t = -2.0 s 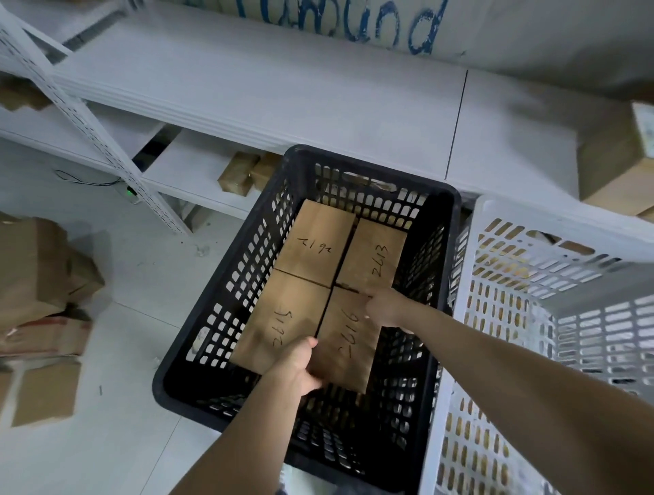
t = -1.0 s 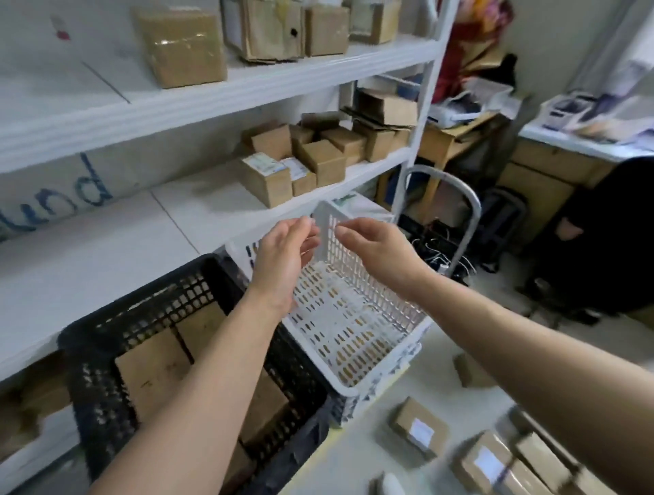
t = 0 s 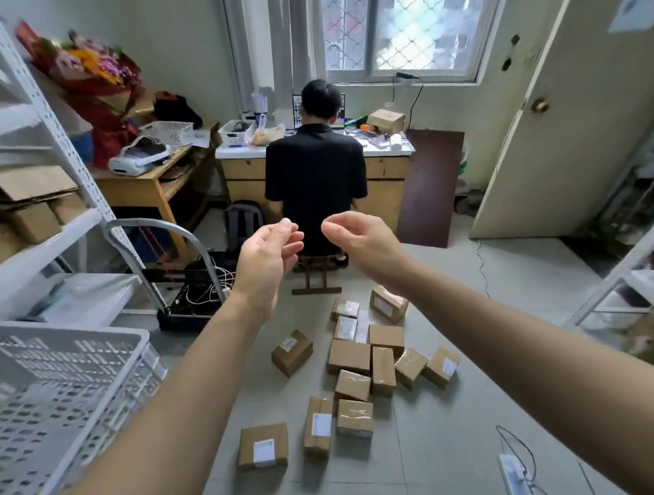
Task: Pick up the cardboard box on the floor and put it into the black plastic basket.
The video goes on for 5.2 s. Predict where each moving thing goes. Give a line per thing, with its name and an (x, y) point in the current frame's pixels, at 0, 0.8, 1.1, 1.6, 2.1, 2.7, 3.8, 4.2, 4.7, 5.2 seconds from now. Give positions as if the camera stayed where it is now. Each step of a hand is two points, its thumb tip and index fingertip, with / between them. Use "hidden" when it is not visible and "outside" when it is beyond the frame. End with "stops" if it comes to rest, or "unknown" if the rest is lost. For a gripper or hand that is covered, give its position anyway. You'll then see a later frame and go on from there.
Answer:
left hand: (285, 221)/(300, 228) (370, 124)/(385, 135) (393, 84)/(409, 95) outside outside (262, 87)/(286, 96) (305, 286)/(315, 288) (302, 290)/(311, 293) (312, 316)/(319, 315) (293, 385)/(299, 385)
right hand: (323, 222)/(318, 221) (406, 124)/(400, 126) (428, 79)/(423, 82) outside outside (306, 89)/(301, 98) (333, 275)/(332, 276) (328, 281)/(327, 282) (342, 299)/(339, 300) (320, 346)/(318, 346)

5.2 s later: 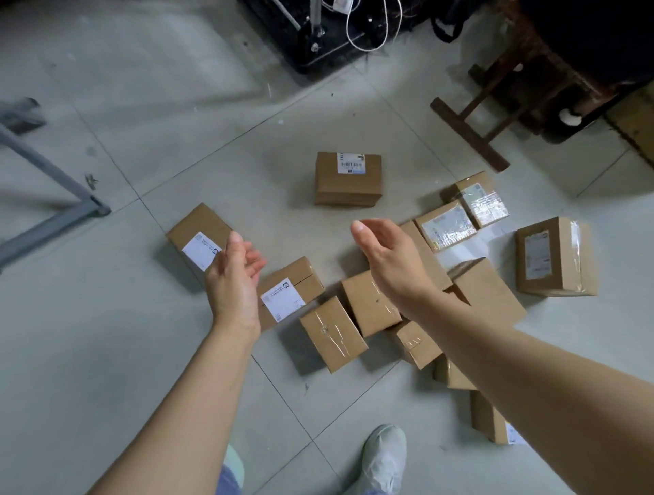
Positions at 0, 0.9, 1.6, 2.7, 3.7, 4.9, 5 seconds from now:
cardboard box marked 2614: (288, 293) (266, 283) hidden hidden hidden hidden hidden
left hand: (232, 234)/(252, 243) (227, 270)/(242, 284) unknown
right hand: (354, 221)/(359, 217) (289, 236)/(304, 253) unknown

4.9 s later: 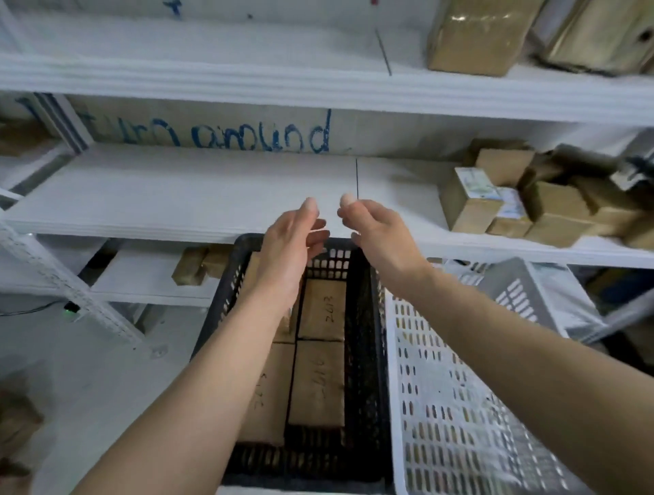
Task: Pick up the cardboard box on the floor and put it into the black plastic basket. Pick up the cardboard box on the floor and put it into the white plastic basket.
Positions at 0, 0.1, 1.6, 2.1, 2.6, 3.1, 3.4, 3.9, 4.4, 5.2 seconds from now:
left hand: (311, 200)/(323, 213) (362, 193)/(373, 208) unknown
right hand: (342, 194)/(334, 203) (402, 188)/(381, 202) unknown

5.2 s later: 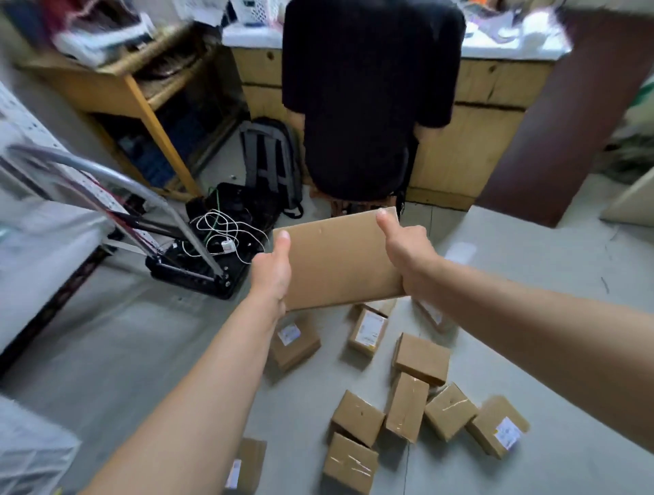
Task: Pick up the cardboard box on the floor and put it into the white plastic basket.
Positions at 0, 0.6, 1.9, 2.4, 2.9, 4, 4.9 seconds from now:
plain cardboard box with shipping label: (339, 259) hidden hidden hidden hidden outside outside

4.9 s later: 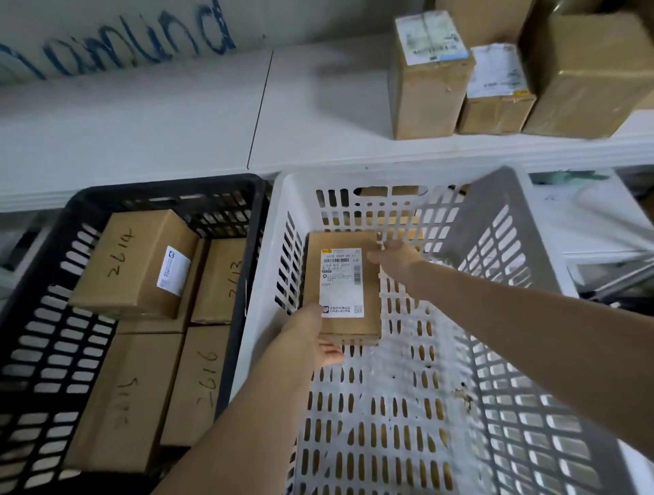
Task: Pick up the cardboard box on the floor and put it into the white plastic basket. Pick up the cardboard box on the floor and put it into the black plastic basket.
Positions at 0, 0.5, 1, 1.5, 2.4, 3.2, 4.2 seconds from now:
plain cardboard box with shipping label: (343, 286) (348, 311) stops
left hand: (334, 310)/(331, 322) (332, 28)/(359, 50) unknown
right hand: (369, 253)/(372, 250) outside/(355, 20) unknown

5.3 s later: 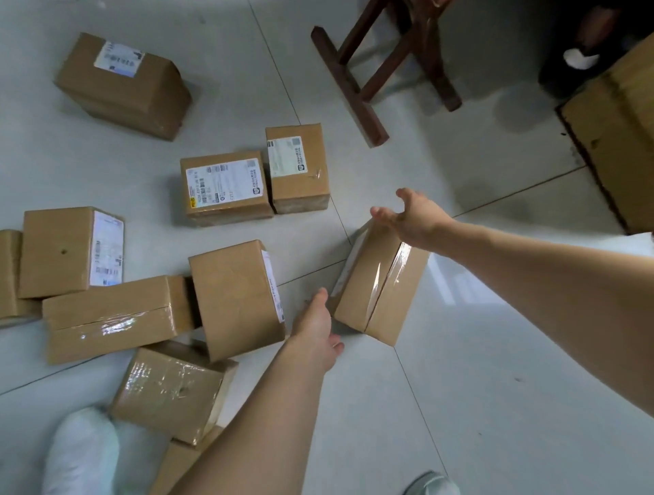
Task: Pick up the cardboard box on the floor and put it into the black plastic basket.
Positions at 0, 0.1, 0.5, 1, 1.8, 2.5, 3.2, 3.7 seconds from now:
taped cardboard box with scribbled label: (380, 281) (380, 282) (363, 267) hidden hidden hidden hidden hidden
left hand: (325, 287)/(320, 308) (330, 283)/(330, 304) (313, 259)/(324, 285) unknown
right hand: (371, 205)/(399, 190) (370, 208)/(396, 201) (377, 179)/(407, 205) unknown

